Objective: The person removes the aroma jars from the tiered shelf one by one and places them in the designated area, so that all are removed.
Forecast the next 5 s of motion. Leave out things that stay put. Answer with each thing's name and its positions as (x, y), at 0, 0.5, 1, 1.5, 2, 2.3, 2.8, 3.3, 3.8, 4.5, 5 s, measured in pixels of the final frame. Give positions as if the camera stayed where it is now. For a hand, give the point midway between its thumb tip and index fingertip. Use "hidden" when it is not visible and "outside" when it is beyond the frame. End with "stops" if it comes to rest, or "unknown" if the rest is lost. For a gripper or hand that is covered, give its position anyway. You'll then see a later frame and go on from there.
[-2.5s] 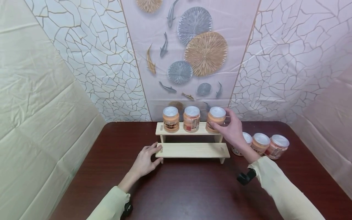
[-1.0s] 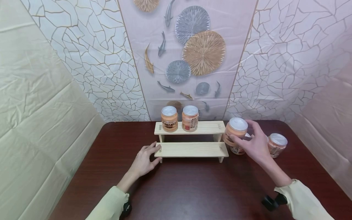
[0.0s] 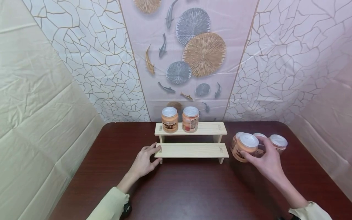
orange aroma jar with white lid: (245, 148) (247, 152) (248, 156) stops
right hand: (251, 144) (252, 150) (253, 153) (252, 155) (251, 156) (251, 156) (251, 155) (228, 133) (207, 123) (196, 117) (195, 117)

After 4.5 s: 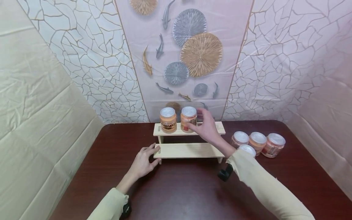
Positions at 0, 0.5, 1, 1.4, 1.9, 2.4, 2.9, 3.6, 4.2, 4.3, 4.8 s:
orange aroma jar with red-marked label: (189, 120) (189, 120) (189, 119) (189, 120) (191, 119) (201, 118) (214, 118) (232, 122) (247, 127) (250, 127) (263, 133)
right hand: (194, 117) (193, 117) (193, 116) (193, 116) (195, 115) (205, 114) (218, 114) (237, 118) (254, 123) (257, 123) (270, 129)

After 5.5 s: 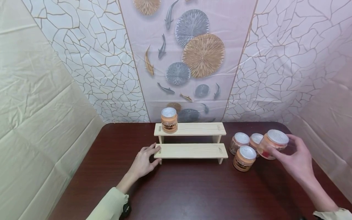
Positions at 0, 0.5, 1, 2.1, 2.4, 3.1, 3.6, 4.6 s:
orange aroma jar with red-marked label: (273, 145) (272, 150) (271, 155) (265, 160) stops
right hand: (279, 141) (279, 147) (277, 152) (270, 158) (269, 158) (268, 159) (270, 148) (204, 126)

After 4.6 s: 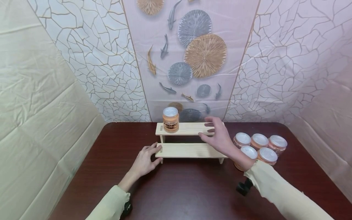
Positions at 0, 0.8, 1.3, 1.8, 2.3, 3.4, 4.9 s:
orange aroma jar with white lid: (171, 120) (171, 120) (171, 120) (171, 119) (171, 119) (173, 120) (208, 118)
right hand: (205, 126) (186, 118) (177, 117) (175, 117) (174, 117) (176, 117) (212, 115)

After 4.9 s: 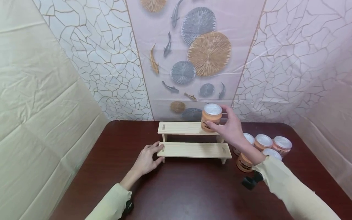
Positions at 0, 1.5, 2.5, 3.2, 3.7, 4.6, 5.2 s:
orange aroma jar with white lid: (211, 118) (263, 122) (285, 133) (296, 142) (299, 148) (301, 158) (297, 161)
right hand: (215, 115) (268, 118) (290, 129) (299, 138) (304, 145) (309, 156) (305, 158)

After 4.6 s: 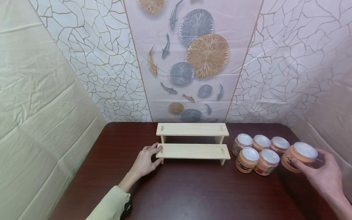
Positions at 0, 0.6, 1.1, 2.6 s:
orange aroma jar with white lid: (299, 158) (295, 161) (292, 164) (286, 165)
right hand: (307, 156) (302, 158) (299, 160) (293, 162)

